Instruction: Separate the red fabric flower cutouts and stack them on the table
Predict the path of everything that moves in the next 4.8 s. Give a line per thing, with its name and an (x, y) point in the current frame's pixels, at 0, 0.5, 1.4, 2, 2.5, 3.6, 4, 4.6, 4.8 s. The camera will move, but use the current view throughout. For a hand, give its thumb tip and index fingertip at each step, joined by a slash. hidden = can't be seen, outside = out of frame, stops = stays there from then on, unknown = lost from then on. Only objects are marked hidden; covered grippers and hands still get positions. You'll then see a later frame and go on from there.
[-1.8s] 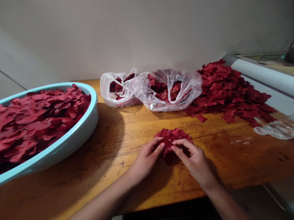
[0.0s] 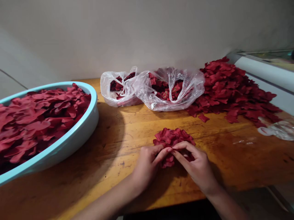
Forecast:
bunch of red fabric flower cutouts: (169, 153) (169, 149) (171, 141) (170, 141) (170, 138) (169, 137) (169, 139) (170, 137) (169, 140)
left hand: (171, 149)/(167, 163) (167, 145)/(167, 156) (167, 143)/(170, 151) (167, 139)/(164, 151) (171, 136)/(167, 148) (171, 137)/(171, 140) (171, 137)/(163, 146) (169, 135)/(168, 142) (170, 136)/(166, 145)
right hand: (173, 151)/(174, 150) (175, 151)/(175, 148) (179, 143)/(179, 144) (180, 139)/(173, 135) (173, 135)/(172, 135) (172, 139)/(173, 138) (170, 143)/(171, 143) (176, 133)/(176, 130) (172, 142)/(171, 139)

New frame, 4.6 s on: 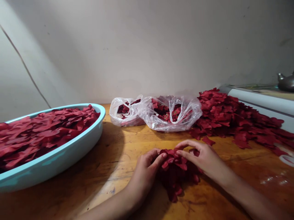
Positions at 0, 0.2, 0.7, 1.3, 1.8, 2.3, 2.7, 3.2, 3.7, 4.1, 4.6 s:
bunch of red fabric flower cutouts: (170, 159) (169, 161) (175, 156) (174, 159) (173, 161) (173, 165) (173, 165) (173, 165) (173, 165) (166, 159) (169, 162)
left hand: (168, 153)/(168, 163) (169, 154)/(165, 167) (170, 155)/(167, 169) (159, 144)/(159, 153) (166, 175)/(166, 168) (129, 130)/(156, 132) (141, 148)/(160, 134) (156, 173)/(164, 174) (156, 163)/(158, 165) (157, 153)/(158, 159) (164, 156)/(156, 171)
right hand: (176, 152)/(177, 150) (171, 160)/(171, 158) (179, 148)/(178, 147) (179, 147)/(185, 148) (178, 150)/(179, 149) (181, 144)/(180, 146) (181, 145)/(180, 146) (179, 146)/(180, 147) (178, 147)/(179, 149) (175, 155)/(171, 152) (173, 157)/(172, 156)

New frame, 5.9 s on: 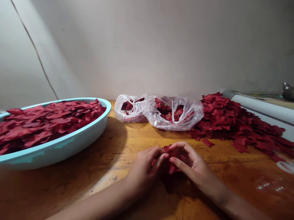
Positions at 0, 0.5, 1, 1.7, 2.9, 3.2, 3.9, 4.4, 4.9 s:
left hand: (166, 156)/(168, 162) (166, 154)/(167, 158) (173, 160)/(171, 155) (170, 158)/(169, 167) (170, 157)/(167, 165) (167, 154)/(168, 157) (159, 150)/(162, 151) (167, 156)/(167, 159) (175, 167)/(175, 162)
right hand: (170, 157)/(171, 152) (176, 149)/(177, 147) (172, 156)/(174, 159) (173, 155)/(179, 159) (173, 153)/(174, 157) (175, 151)/(170, 149) (176, 149)/(184, 149) (174, 154)/(183, 151) (173, 155)/(181, 155)

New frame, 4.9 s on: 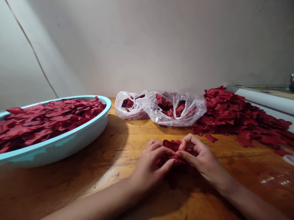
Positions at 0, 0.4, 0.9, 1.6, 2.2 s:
left hand: (178, 162)/(178, 158) (170, 150)/(174, 155) (169, 149)/(169, 147) (173, 153)/(172, 147) (169, 148)/(165, 159)
right hand: (176, 150)/(184, 150) (178, 146)/(184, 149) (182, 142)/(184, 144) (176, 148)/(175, 152) (175, 147)/(174, 147)

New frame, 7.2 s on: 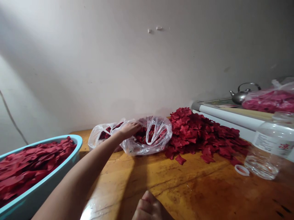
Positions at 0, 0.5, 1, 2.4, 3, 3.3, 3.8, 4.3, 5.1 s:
small stack of red fabric flower cutouts: hidden hidden hidden (131, 198) (132, 197) (132, 194) (130, 192) (128, 192) (124, 196)
left hand: (139, 131)/(140, 127) (144, 132)/(143, 128) (139, 132)/(139, 130) (133, 192)/(135, 205) (132, 191)/(127, 207) (133, 192)/(129, 205) (130, 189)/(130, 202) (128, 187)/(129, 200) (127, 188)/(130, 199)

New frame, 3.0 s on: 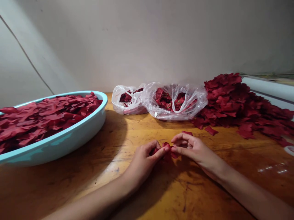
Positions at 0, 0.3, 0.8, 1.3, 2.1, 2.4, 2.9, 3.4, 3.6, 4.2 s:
small stack of red fabric flower cutouts: (167, 151) (168, 149) (165, 147) (164, 147) (162, 148) (163, 150) (166, 148) (165, 153) (167, 150) (167, 152)
red fabric flower cutout: hidden hidden hidden hidden (168, 144) (177, 136) stops
left hand: (168, 146)/(161, 157) (169, 147)/(165, 156) (166, 144)/(164, 155) (164, 142)/(165, 152) (166, 142)/(167, 152) (167, 146)/(168, 140) (170, 146)/(170, 155) (169, 146)/(166, 160) (169, 147)/(171, 158) (169, 148)/(165, 162)
right hand: (171, 148)/(171, 143) (171, 147)/(171, 147) (176, 139)/(171, 136) (169, 149)/(166, 144) (175, 140)/(169, 137) (176, 140)/(177, 132) (171, 145)/(171, 147) (170, 146)/(172, 150) (170, 145)/(170, 149) (168, 150)/(168, 152)

